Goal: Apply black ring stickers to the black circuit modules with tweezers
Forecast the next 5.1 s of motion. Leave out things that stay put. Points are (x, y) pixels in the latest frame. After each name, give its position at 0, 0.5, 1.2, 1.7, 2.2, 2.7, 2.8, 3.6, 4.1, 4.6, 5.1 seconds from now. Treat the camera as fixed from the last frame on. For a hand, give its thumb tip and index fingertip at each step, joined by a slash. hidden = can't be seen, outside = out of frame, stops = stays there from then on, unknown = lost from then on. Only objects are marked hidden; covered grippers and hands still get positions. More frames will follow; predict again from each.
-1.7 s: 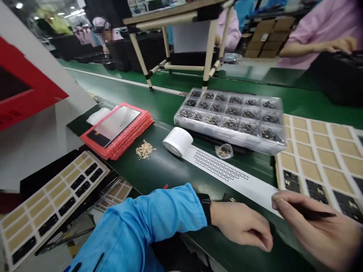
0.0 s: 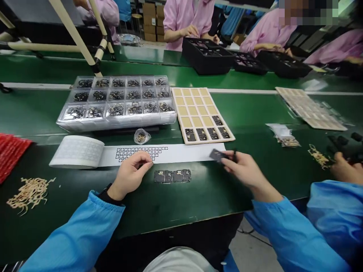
black tweezers: (233, 156) (177, 159) (179, 167) (179, 167) (179, 168) (179, 168) (179, 168) (181, 169) (179, 169) (178, 170) (186, 148)
black circuit module: (217, 156) (163, 171) (165, 175) (165, 176) (165, 176) (165, 175) (164, 175) (164, 174) (162, 174) (162, 175) (152, 170)
left hand: (151, 164)/(150, 166) (152, 162)/(151, 166) (154, 169)/(155, 173) (154, 172)/(157, 175) (155, 173)/(158, 175) (155, 174)/(158, 175) (156, 174)/(158, 176) (160, 175)/(161, 168) (160, 173)/(160, 173) (160, 173)/(161, 176) (148, 167)/(151, 169)
right hand: (215, 157)/(217, 155) (167, 167)/(164, 164) (167, 173)/(162, 168) (167, 174)/(162, 169) (167, 173)/(162, 170) (167, 173)/(162, 170) (167, 174)/(162, 170) (168, 173)/(164, 168) (166, 173)/(162, 169) (166, 176)/(161, 170) (179, 153)/(176, 152)

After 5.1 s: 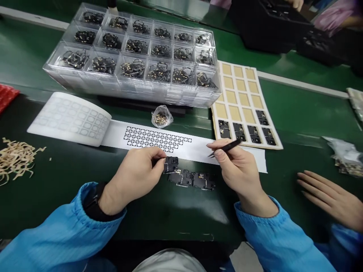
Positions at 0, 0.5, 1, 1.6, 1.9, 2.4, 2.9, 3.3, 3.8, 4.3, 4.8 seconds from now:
black tweezers: (226, 147) (200, 144) (199, 148) (199, 150) (201, 149) (206, 150) (198, 163) (187, 156) stops
black circuit module: (169, 165) (164, 171) (164, 171) (164, 171) (164, 171) (164, 171) (158, 169) stops
black ring sticker: hidden hidden hidden hidden (176, 147) (176, 148) (166, 156) (159, 163) stops
left hand: (163, 159)/(167, 162) (165, 157)/(172, 152) (171, 162)/(177, 148) (172, 162)/(178, 149) (172, 162)/(178, 148) (164, 154)/(172, 145) (158, 174)/(158, 163) (154, 173)/(157, 166) stops
right hand: (212, 152)/(208, 149) (188, 147)/(187, 145) (187, 150)/(185, 146) (187, 151)/(185, 148) (188, 150)/(187, 147) (192, 153)/(193, 148) (184, 166)/(186, 162) (173, 160)/(176, 157) stops

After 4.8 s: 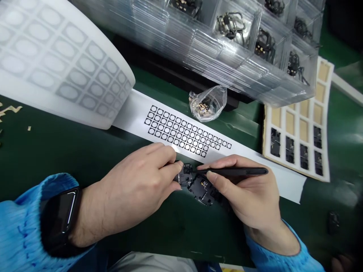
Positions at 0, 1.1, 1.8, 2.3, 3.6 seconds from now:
black tweezers: (231, 172) (231, 172) (231, 173) (232, 175) (226, 209)
left hand: (178, 178)/(181, 171) (177, 179)/(181, 173) (176, 178)/(181, 173) (176, 178)/(179, 175) (165, 179)/(182, 177)
right hand: (207, 172)/(210, 169) (206, 171)/(210, 170) (206, 172)/(210, 170) (206, 174)/(209, 171) (204, 193)/(203, 191)

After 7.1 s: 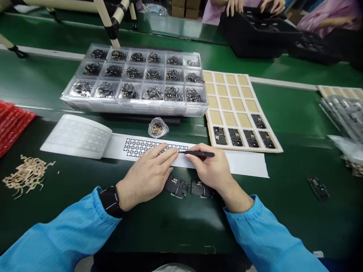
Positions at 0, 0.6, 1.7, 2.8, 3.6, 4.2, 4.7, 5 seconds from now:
black tweezers: (197, 153) (200, 153) (202, 169) (200, 170) stops
black circuit module: (178, 187) (178, 187) (174, 180) stops
black ring sticker: hidden (178, 152) (173, 174) stops
left hand: (170, 168)/(178, 154) (170, 169)/(177, 154) (170, 181)/(171, 173) stops
right hand: (188, 153)/(188, 154) (188, 153)/(188, 152) (188, 170)/(189, 170) (186, 173)/(186, 172) (185, 172)/(186, 172) (186, 172)/(185, 173) (185, 174)/(185, 173) (186, 175)/(185, 173)

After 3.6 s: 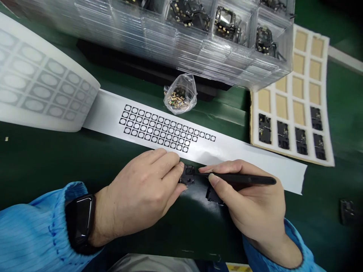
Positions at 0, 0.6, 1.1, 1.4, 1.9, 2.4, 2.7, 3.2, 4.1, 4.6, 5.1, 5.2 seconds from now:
black tweezers: (237, 178) (237, 179) (236, 179) (236, 179) (235, 203) (231, 215) (225, 217) (233, 213) (230, 211) (228, 210) (250, 192) (248, 197)
right hand: (209, 173)/(211, 174) (211, 174)/(211, 176) (209, 176)/(211, 176) (209, 178)/(211, 175) (207, 191)/(208, 189) (208, 197)/(207, 194) (203, 201)/(201, 192) (208, 197)/(208, 193) (208, 193)/(206, 189) (203, 193)/(203, 191) (218, 181)/(220, 178) (214, 186)/(217, 181)

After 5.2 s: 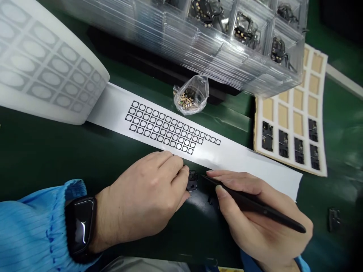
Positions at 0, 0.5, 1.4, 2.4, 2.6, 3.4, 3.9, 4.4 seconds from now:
black tweezers: (254, 203) (269, 196) (226, 195) (289, 192) (305, 221) (248, 219) (248, 218) (254, 225)
black circuit module: (192, 181) (192, 182) (191, 201) (193, 191) (192, 191) (194, 188) stops
left hand: (189, 185)/(187, 176) (182, 185)/(196, 172) (192, 194)/(215, 192) (193, 190)/(208, 167) (198, 190)/(204, 168) (203, 193)/(208, 178) (205, 191)/(206, 182) (203, 193)/(206, 177)
right hand: (218, 190)/(223, 186) (233, 182)/(228, 182) (206, 192)/(200, 191) (247, 189)/(237, 173) (242, 201)/(254, 190) (205, 198)/(217, 193) (205, 197)/(216, 192) (209, 201)/(220, 197)

